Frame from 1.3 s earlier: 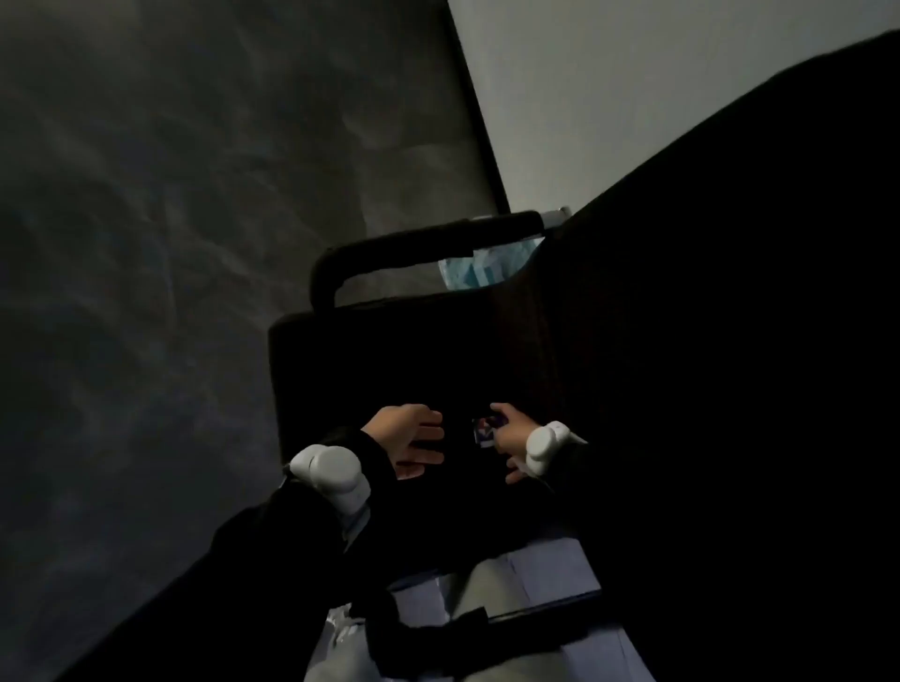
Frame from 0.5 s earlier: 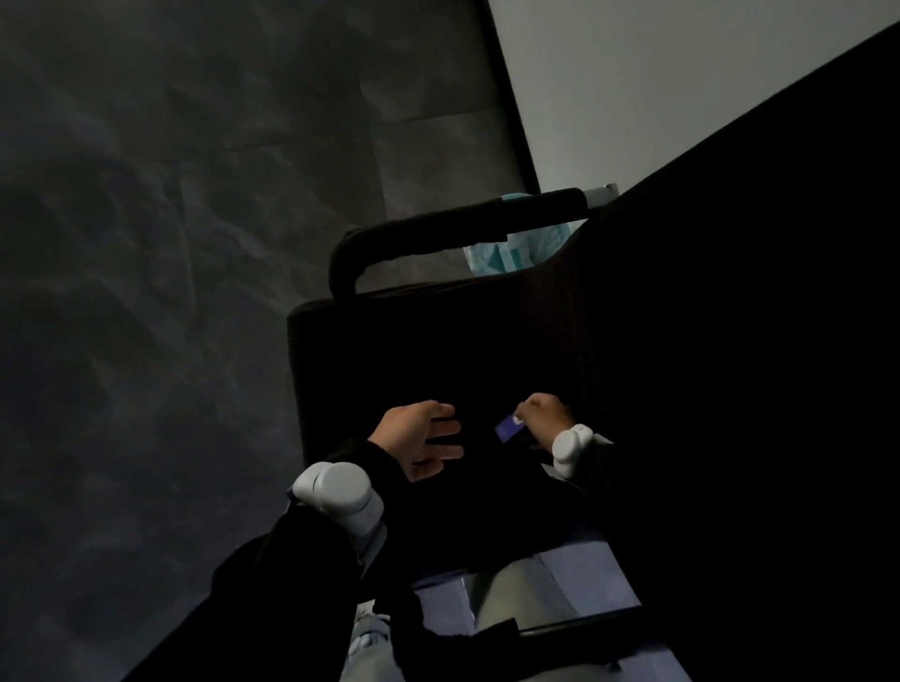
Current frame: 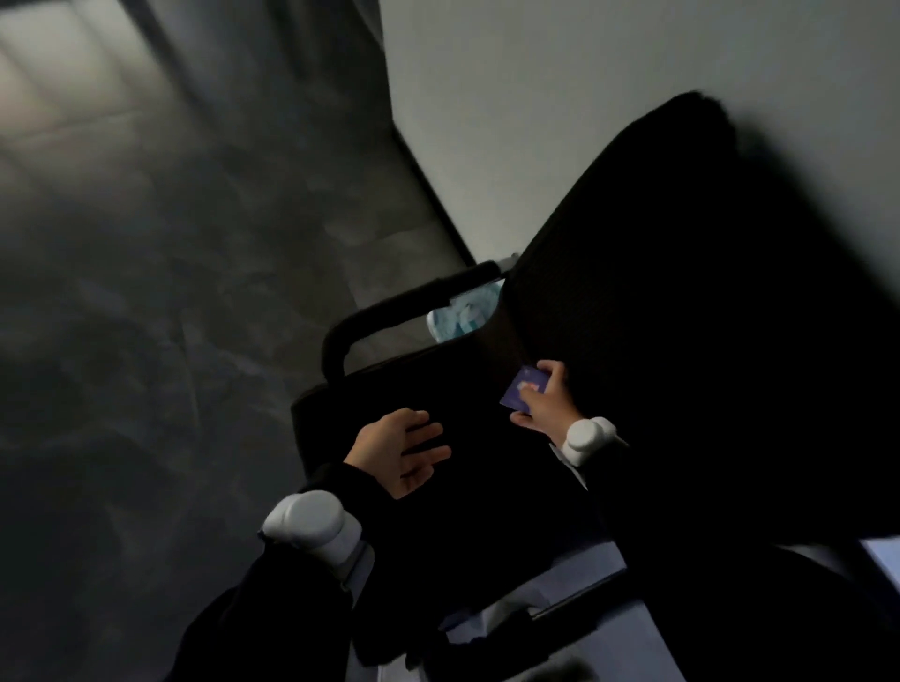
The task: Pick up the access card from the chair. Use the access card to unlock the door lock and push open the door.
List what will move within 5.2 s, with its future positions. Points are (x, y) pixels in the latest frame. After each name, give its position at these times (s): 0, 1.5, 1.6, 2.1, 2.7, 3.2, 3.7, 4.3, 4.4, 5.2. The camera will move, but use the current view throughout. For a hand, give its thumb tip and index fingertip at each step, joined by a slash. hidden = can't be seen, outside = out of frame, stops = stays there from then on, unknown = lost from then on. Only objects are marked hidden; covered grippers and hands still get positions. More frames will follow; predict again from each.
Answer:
purple access card: (523, 388) hidden hidden hidden outside outside outside outside outside outside

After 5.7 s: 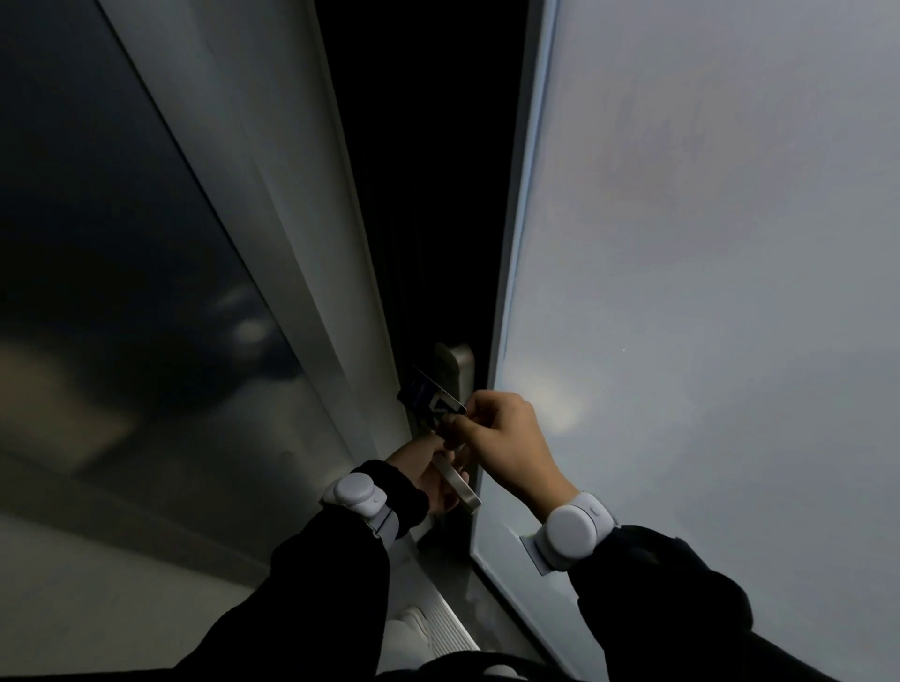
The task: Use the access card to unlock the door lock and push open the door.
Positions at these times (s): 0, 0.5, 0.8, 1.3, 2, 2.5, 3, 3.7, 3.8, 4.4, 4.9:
purple access card: (432, 399) (409, 422) (395, 449) (395, 457) (401, 479) (445, 474) (507, 437) (546, 382) (555, 374) (663, 300) (755, 276)
frosted glass door with dark frame: (668, 309) (668, 309) (605, 307) (561, 312) (582, 345) (661, 285) (762, 244) (809, 237) (815, 234) outside outside
left hand: (457, 442)/(449, 453) (403, 422)/(422, 428) (394, 437)/(405, 437) (394, 444)/(404, 447) (406, 460)/(414, 469) (450, 457)/(456, 466) (517, 421)/(521, 433) (552, 373)/(556, 377) (561, 365)/(567, 370) (676, 297)/(676, 302) (768, 278)/(768, 281)
right hand: (452, 418)/(461, 433) (431, 430)/(438, 449) (426, 423)/(448, 443) (407, 432)/(432, 459) (424, 432)/(440, 455) (458, 405)/(469, 419) (508, 378)/(514, 380) (555, 341)/(557, 353) (565, 337)/(566, 347) (680, 305)/(689, 302) (771, 299)/(779, 293)

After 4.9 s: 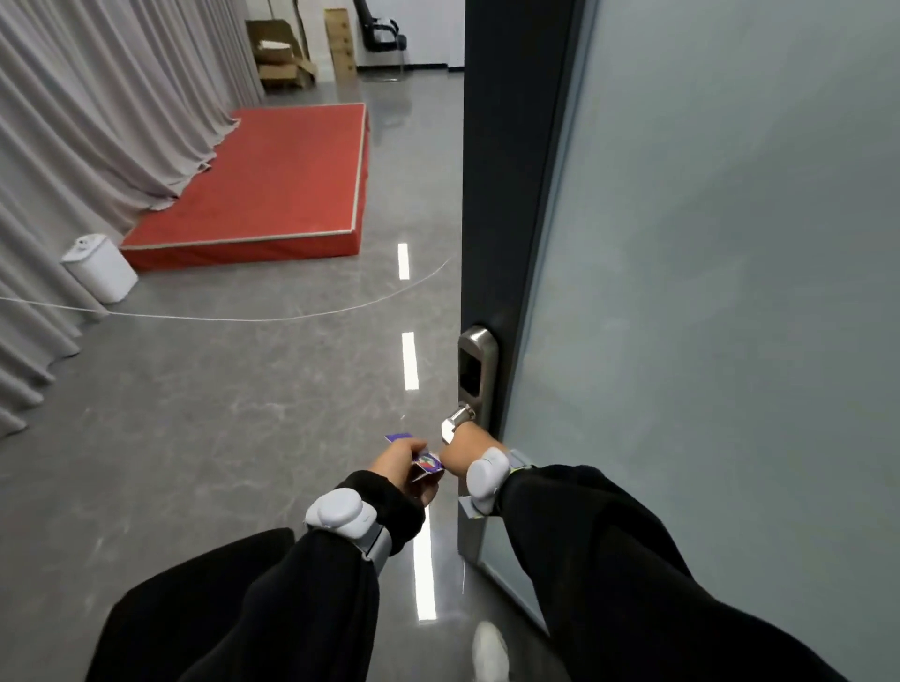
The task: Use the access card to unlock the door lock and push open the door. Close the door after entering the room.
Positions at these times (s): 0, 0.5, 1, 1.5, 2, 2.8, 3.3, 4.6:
purple access card: (419, 460) (468, 347) (530, 297) (558, 255) (548, 230) (664, 206) hidden (757, 238)
frosted glass door with dark frame: (682, 309) (762, 230) (825, 227) (871, 265) outside outside outside outside
left hand: (431, 449)/(435, 459) (480, 344)/(487, 348) (538, 298)/(543, 306) (560, 258)/(565, 261) (547, 229)/(552, 231) (665, 204)/(669, 205) (711, 207)/(715, 215) (777, 235)/(763, 240)
right hand: (449, 453)/(453, 453) (519, 375)/(522, 376) (588, 327)/(588, 325) (620, 312)/(625, 316) (663, 293)/(664, 280) (742, 280)/(752, 294) (752, 286)/(757, 270) (733, 274)/(720, 271)

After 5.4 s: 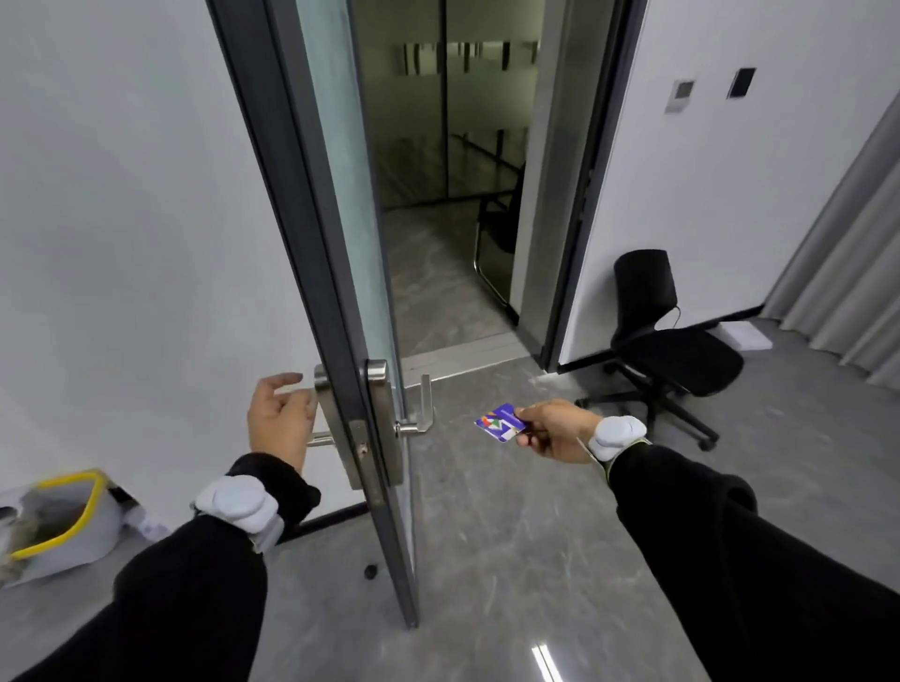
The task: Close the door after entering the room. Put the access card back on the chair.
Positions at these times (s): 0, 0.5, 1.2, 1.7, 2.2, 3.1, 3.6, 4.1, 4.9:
purple access card: (502, 422) (535, 391) (655, 382) (719, 347) (726, 307) (708, 245) (702, 241) (685, 235) (674, 232)
frosted glass door with dark frame: (342, 281) (356, 258) (488, 227) (535, 210) (558, 187) (547, 162) (541, 164) (531, 160) (517, 159)
left hand: (304, 398)/(308, 381) (333, 388)/(363, 364) (522, 398)/(520, 387) (613, 334)/(601, 347) (644, 287)/(629, 297) (641, 240)/(627, 251) (633, 223)/(619, 233) (615, 207)/(604, 216) (594, 196)/(583, 205)
right hand: (516, 416)/(513, 425) (550, 384)/(542, 390) (675, 377)/(683, 383) (729, 357)/(719, 355) (734, 312)/(724, 313) (710, 251)/(711, 250) (706, 246)/(703, 247) (689, 240)/(686, 240) (678, 236)/(676, 235)

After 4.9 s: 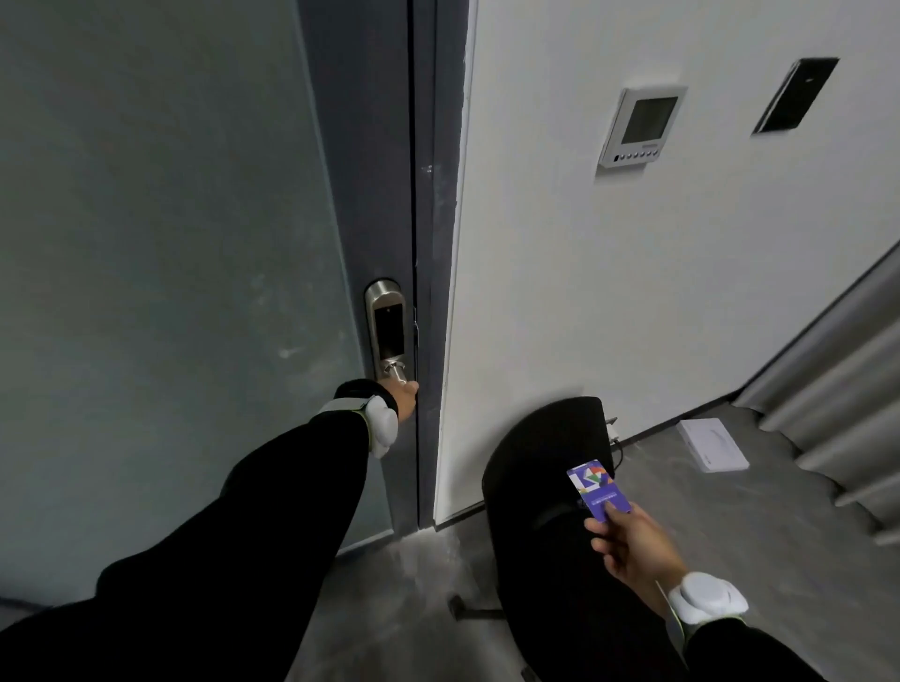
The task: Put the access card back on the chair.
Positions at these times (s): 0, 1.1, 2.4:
purple access card: (599, 491) (615, 513) (594, 600)
frosted glass door with dark frame: (197, 281) (391, 464) (391, 464)
left hand: (411, 383)/(396, 390) (623, 540)/(626, 549) (595, 617)/(605, 632)
right hand: (609, 509)/(603, 505) (636, 527)/(628, 532) (604, 608)/(611, 629)

